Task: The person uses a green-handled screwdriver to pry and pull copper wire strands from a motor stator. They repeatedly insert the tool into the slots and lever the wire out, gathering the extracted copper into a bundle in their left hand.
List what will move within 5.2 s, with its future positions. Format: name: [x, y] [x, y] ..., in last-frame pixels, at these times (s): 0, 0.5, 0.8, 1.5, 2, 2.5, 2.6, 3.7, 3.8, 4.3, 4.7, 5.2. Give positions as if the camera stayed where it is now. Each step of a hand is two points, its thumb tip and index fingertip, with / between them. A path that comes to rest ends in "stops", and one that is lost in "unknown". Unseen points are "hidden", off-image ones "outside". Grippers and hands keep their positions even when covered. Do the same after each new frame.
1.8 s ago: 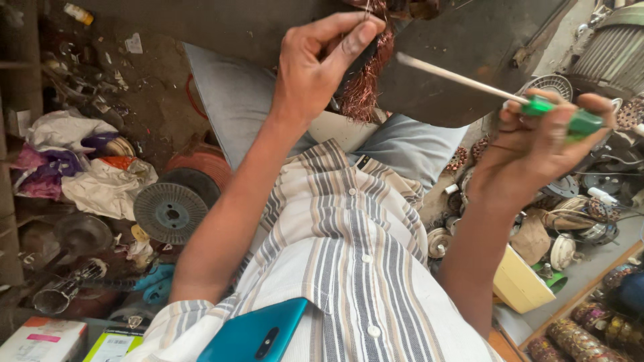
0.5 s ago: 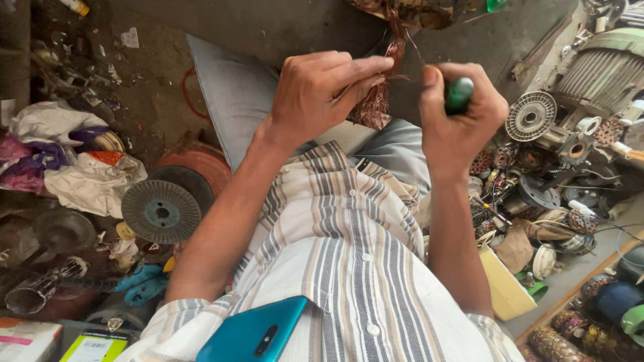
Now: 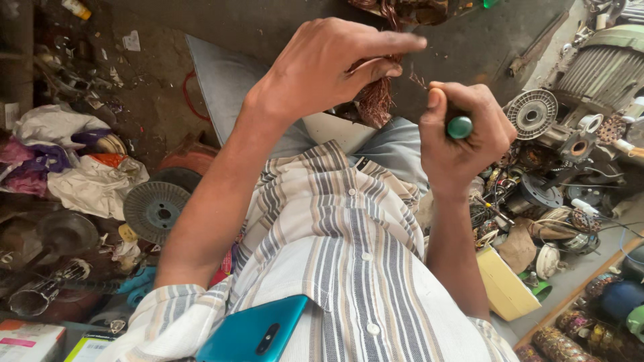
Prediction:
green-handled screwdriver: [460, 126] [489, 99] [450, 114] [415, 118] [411, 144] [399, 153] [388, 150] [537, 113] [531, 111] [477, 90] [478, 93] [474, 87]
copper wire bundle: [375, 96] [375, 96] [375, 96] [394, 82] [387, 76] [400, 69] [398, 80] [378, 91] [380, 85] stops
left hand: [392, 71]/[422, 36] [403, 66]/[404, 53] [402, 62]/[406, 40] [393, 78]/[392, 60] [363, 92]/[382, 64] [379, 68]/[388, 60] [385, 81]/[397, 69] [393, 49]/[372, 43] [396, 54]/[369, 41] [376, 28]/outside [369, 32]/[376, 0] [369, 32]/[376, 5]
right hand: [437, 90]/[441, 90] [424, 82]/[412, 55] [438, 82]/[438, 67] [396, 98]/[404, 80] [365, 122]/[379, 87] [383, 135]/[372, 109] [377, 140]/[373, 122] [598, 140]/[575, 135] [563, 135]/[568, 125] [494, 100]/[501, 103] [503, 99]/[501, 105] [505, 95]/[490, 96]

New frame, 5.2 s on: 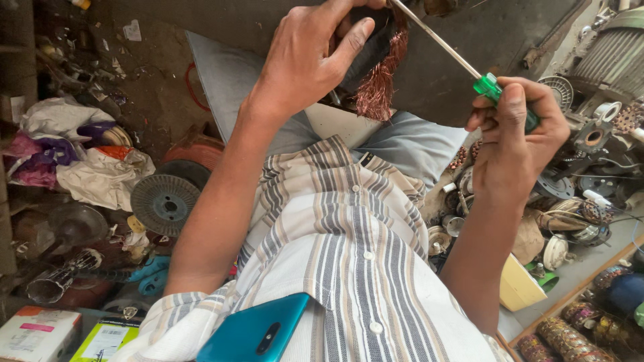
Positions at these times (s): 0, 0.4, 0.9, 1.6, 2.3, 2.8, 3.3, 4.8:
green-handled screwdriver: [481, 80] [463, 121] [511, 115] [502, 96] [496, 122] [462, 83] [488, 86] [509, 117]
copper wire bundle: [380, 80] [380, 80] [380, 80] [376, 59] [373, 81] stops
left hand: [367, 23]/outside [368, 43]/[382, 4] [405, 13]/[401, 1] [381, 91]/[378, 81] [354, 53]/[362, 26] [364, 18]/outside [366, 19]/outside [388, 11]/outside
right hand: [514, 89]/[498, 90] [506, 125]/[487, 121] [557, 133]/[535, 134] [527, 107]/[530, 112] [513, 123]/[526, 121] [484, 88]/[495, 98] [528, 95]/[511, 102] [560, 140]/[539, 128]

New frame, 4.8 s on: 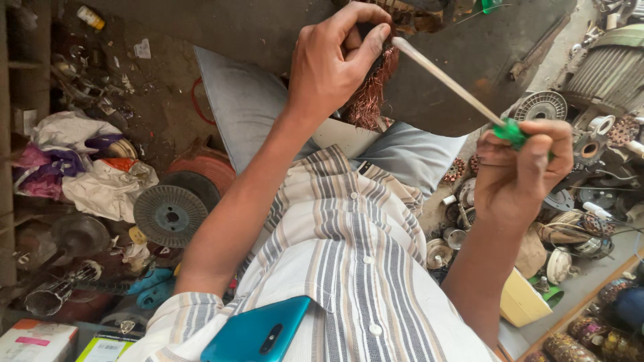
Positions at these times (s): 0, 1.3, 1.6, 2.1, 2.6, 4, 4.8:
green-handled screwdriver: [500, 125] [443, 100] [427, 105] [424, 106] [446, 119] [472, 100] [474, 103]
copper wire bundle: [371, 93] [371, 93] [387, 94] [384, 97] [374, 93] stops
left hand: [385, 28]/[383, 16] [368, 71]/[367, 59] [382, 75]/[381, 67] [379, 76]/[379, 69] [367, 69]/[371, 58] [359, 37]/[377, 18] [363, 42]/[378, 20]
right hand: [548, 146]/[528, 136] [411, 95]/[417, 90] [395, 99]/[399, 90] [391, 100]/[388, 96] [418, 125]/[431, 96] [481, 98]/[489, 88] [480, 101]/[488, 89]

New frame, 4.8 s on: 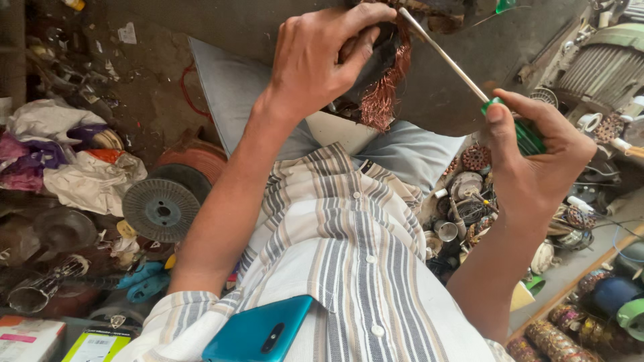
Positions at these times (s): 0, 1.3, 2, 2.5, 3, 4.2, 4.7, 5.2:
green-handled screwdriver: [486, 102] [486, 91] [476, 94] [461, 91] [459, 107] [444, 109] [455, 104] [460, 112]
copper wire bundle: [385, 90] [385, 90] [385, 90] [385, 90] [385, 90] [408, 70] [385, 73] [382, 71]
left hand: [371, 33]/[389, 10] [367, 27]/outside [368, 26]/[380, 2] [370, 31]/[387, 4] [403, 6]/[377, 6] [407, 99]/[409, 85] [415, 68]/[416, 47] [378, 134]/[378, 96]
right hand: [492, 99]/[501, 87] [491, 95]/[501, 80] [481, 101]/[491, 86] [466, 92]/[470, 93] [457, 111]/[473, 107] [381, 137]/[425, 75] [422, 95]/[429, 89] [430, 107]/[440, 99]

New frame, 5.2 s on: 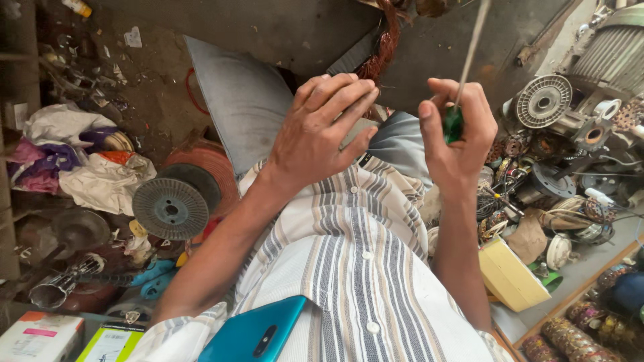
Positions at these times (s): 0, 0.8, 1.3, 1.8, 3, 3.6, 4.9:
green-handled screwdriver: [457, 105] [468, 117] [477, 124] [485, 113] [476, 74] [466, 105] [491, 88]
copper wire bundle: [373, 66] [380, 78] [380, 78] [380, 78] [380, 78] [380, 78] [390, 40]
left hand: [372, 130]/[371, 92] [410, 113]/[426, 94] [414, 133]/[437, 98] [369, 96]/[387, 82] [364, 26]/outside [366, 59]/[381, 7] [379, 103]/[396, 74]
right hand: [425, 101]/[436, 92] [463, 122]/[471, 104] [472, 130]/[481, 112] [487, 121]/[495, 104] [483, 70]/[497, 72] [489, 104]/[483, 102] [495, 113]/[528, 100]

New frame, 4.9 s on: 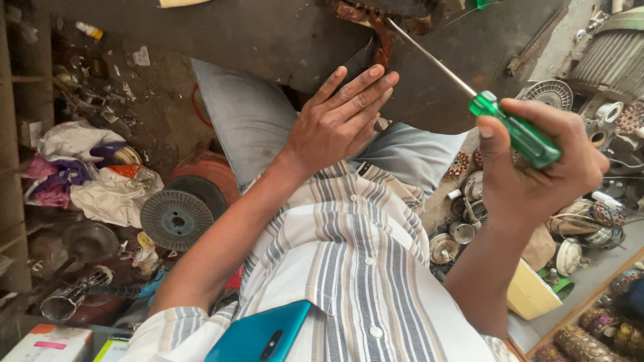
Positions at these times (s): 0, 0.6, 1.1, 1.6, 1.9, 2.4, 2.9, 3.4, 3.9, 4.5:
green-handled screwdriver: [478, 99] [464, 79] [481, 64] [460, 85] [471, 74] [430, 89] [482, 70] [451, 80] [458, 101] [452, 117]
copper wire bundle: [381, 56] [360, 91] stops
left hand: [374, 115]/[390, 88] [363, 106]/[378, 68] [354, 46]/[361, 18] [349, 51]/[364, 17] [348, 48]/[365, 18] [347, 47]/[363, 14] [349, 52]/[364, 20] [347, 48]/[358, 21] [372, 41]/[360, 17] [376, 15]/[361, 26]
right hand: [482, 122]/[514, 108] [481, 88]/[496, 81] [513, 72]/[508, 70] [484, 96]/[495, 88] [502, 86]/[499, 81] [442, 103]/[460, 102] [514, 80]/[502, 85] [450, 83]/[459, 80] [461, 100]/[465, 103] [456, 113]/[460, 115]

